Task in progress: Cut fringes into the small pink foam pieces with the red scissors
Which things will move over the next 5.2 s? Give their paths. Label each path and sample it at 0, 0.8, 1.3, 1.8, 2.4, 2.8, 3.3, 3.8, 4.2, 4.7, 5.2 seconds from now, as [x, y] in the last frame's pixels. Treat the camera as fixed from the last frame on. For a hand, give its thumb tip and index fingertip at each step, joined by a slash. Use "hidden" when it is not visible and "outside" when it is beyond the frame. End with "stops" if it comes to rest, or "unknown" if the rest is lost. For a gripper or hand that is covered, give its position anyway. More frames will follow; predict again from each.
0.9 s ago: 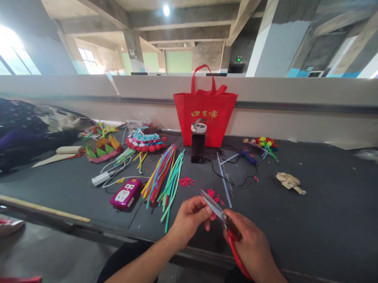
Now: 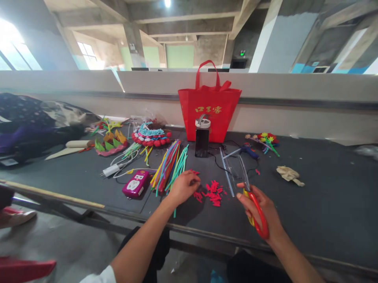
red-handled scissors: [250, 193] [229, 197] [216, 200] [217, 201] [219, 206] [220, 207] [220, 205] [220, 206] [221, 207] [221, 208] [234, 200]
small pink foam piece: hidden [205, 173] [203, 183] [207, 187] [207, 191] [208, 191] [208, 190] [208, 190] [207, 188] [209, 190] [215, 190]
left hand: [197, 184]/[201, 184] [206, 174]/[206, 175] [205, 175]/[204, 180] [208, 180]/[205, 185] [209, 185]/[206, 188] [209, 186]/[207, 190] [210, 187]/[208, 191] [211, 188]/[209, 191] [210, 186]/[208, 189] [211, 187]/[208, 191] [215, 191]/[214, 192]
right hand: [237, 194]/[238, 187] [221, 193]/[223, 182] [217, 201]/[211, 185] [217, 206]/[211, 190] [218, 208]/[212, 195] [220, 211]/[214, 196] [220, 210]/[214, 195] [220, 212]/[215, 196] [218, 209]/[215, 195] [220, 212]/[216, 198] [220, 201]/[221, 191]

